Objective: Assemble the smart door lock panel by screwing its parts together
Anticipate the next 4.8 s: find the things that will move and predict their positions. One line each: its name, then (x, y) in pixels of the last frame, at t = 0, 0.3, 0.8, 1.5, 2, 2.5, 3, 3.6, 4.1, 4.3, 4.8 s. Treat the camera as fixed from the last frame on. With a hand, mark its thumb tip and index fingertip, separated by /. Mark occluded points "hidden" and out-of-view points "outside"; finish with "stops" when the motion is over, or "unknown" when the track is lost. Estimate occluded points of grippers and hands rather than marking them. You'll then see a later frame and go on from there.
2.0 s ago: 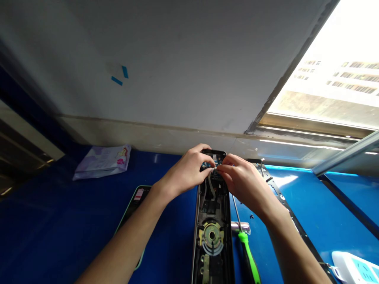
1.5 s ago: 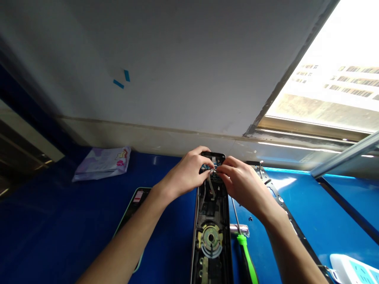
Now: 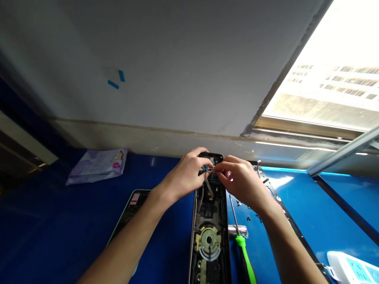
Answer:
small lock component with grey cable: (209, 185) (208, 185) (209, 183) (216, 179) (219, 183) (212, 186) stops
left hand: (208, 170)/(215, 169) (209, 170)/(214, 168) (209, 171)/(213, 167) (210, 170)/(215, 167) (206, 192)/(203, 174) (214, 202)/(205, 181) (214, 202)/(208, 189) (214, 202)/(210, 192) stops
right hand: (220, 172)/(213, 175) (218, 172)/(213, 174) (220, 171)/(216, 176) (211, 189)/(224, 183) (217, 191)/(220, 179) (214, 186)/(214, 182) (215, 185)/(212, 182) (214, 186)/(215, 188) (226, 198)/(214, 198) (223, 198)/(213, 199) (227, 197)/(213, 203)

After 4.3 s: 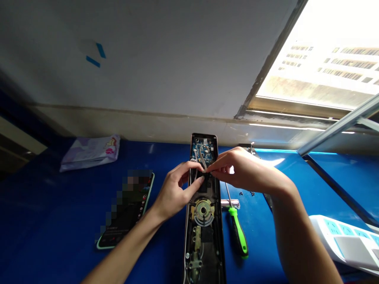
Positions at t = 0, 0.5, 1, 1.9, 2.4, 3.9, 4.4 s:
green and black screwdriver: (234, 216) (234, 216) (234, 216) (236, 209) (272, 178) (293, 158) (274, 132)
left hand: (205, 178)/(203, 173) (205, 178)/(204, 173) (204, 178)/(204, 174) (208, 182)/(215, 167) (229, 176)/(230, 179) (241, 175)/(244, 166) (201, 178)/(203, 164)
right hand: (214, 174)/(205, 176) (218, 174)/(205, 180) (216, 175)/(206, 181) (234, 211)/(232, 203) (269, 175)/(272, 165) (285, 150)/(298, 141) (259, 118)/(284, 97)

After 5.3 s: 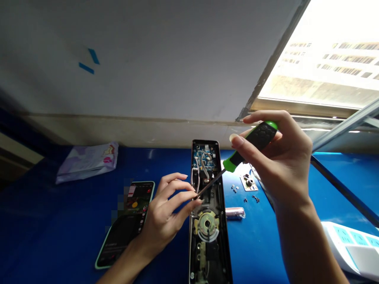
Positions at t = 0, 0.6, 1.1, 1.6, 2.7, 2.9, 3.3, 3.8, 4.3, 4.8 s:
green and black screwdriver: (242, 155) (236, 161) (229, 166) (229, 162) (234, 162) (234, 161) (236, 155) (232, 151) (229, 149) (238, 134)
left hand: (196, 197)/(197, 198) (200, 202)/(199, 205) (199, 204)/(200, 207) (200, 201)/(196, 205) (200, 203)/(188, 211) (201, 202)/(188, 211) (197, 198)/(186, 208) (194, 195)/(184, 206) (201, 191)/(189, 198) (206, 174)/(198, 180)
right hand: (226, 144)/(243, 123) (224, 173)/(242, 127) (230, 170)/(234, 100) (220, 175)/(238, 117) (224, 171)/(255, 112) (223, 170)/(254, 116) (224, 160)/(256, 114) (220, 152)/(247, 119) (224, 143)/(238, 118) (235, 132)/(254, 103)

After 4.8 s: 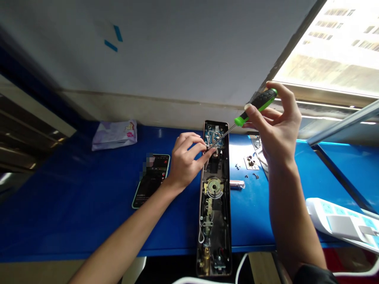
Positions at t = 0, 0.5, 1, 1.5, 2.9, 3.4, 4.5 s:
green and black screwdriver: (248, 114) (259, 108) (246, 103) (240, 104) (223, 113) (225, 119) (231, 117)
left hand: (215, 148)/(208, 153) (216, 153)/(211, 145) (205, 157)/(201, 139) (205, 156)/(203, 141) (205, 156)/(210, 144) stops
right hand: (245, 112)/(265, 86) (247, 113)/(289, 64) (237, 116)/(282, 56) (235, 113)/(267, 59) (219, 127)/(237, 77) (217, 130)/(237, 83) (248, 115)/(243, 87)

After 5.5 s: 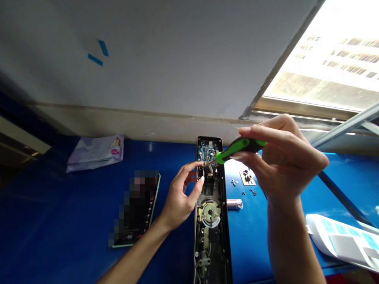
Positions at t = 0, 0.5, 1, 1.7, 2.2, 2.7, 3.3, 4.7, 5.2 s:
green and black screwdriver: (233, 150) (232, 152) (235, 146) (228, 152) (226, 152) (223, 153) (229, 150) (257, 157) (283, 149)
left hand: (202, 179)/(203, 165) (201, 178)/(203, 165) (200, 177)/(191, 157) (201, 179)/(193, 158) (201, 180)/(197, 164) (200, 179)/(197, 168) (199, 176)/(196, 168) (224, 178)/(236, 173) (197, 175)/(208, 168)
right hand: (232, 150)/(244, 126) (238, 151)/(239, 126) (247, 144)/(239, 117) (224, 152)/(235, 128) (218, 159)/(222, 136) (217, 158)/(217, 138) (223, 154)/(222, 136) (252, 156)/(255, 145) (274, 147)/(278, 127)

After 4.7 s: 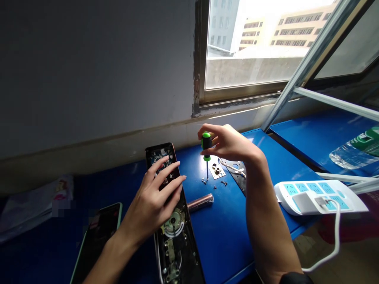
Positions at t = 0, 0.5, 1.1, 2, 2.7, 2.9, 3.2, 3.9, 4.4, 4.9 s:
green and black screwdriver: (207, 154) (207, 144) (168, 151) (166, 148) (159, 152) (157, 154) (149, 156) (154, 153) (157, 147) (158, 165)
left hand: (178, 186)/(189, 178) (147, 195)/(154, 185) (155, 201)/(155, 195) (156, 196)/(154, 196) (158, 197)/(154, 191) (159, 198)/(155, 191) (158, 198)/(152, 189) (154, 197)/(150, 191) (155, 196)/(149, 179) (158, 192)/(160, 178)
right hand: (202, 155)/(201, 143) (199, 144)/(198, 124) (161, 147)/(171, 121) (161, 145)/(169, 117) (155, 155)/(155, 124) (153, 160)/(152, 123) (142, 166)/(152, 126) (141, 158)/(156, 124) (158, 156)/(152, 110) (166, 171)/(137, 149)

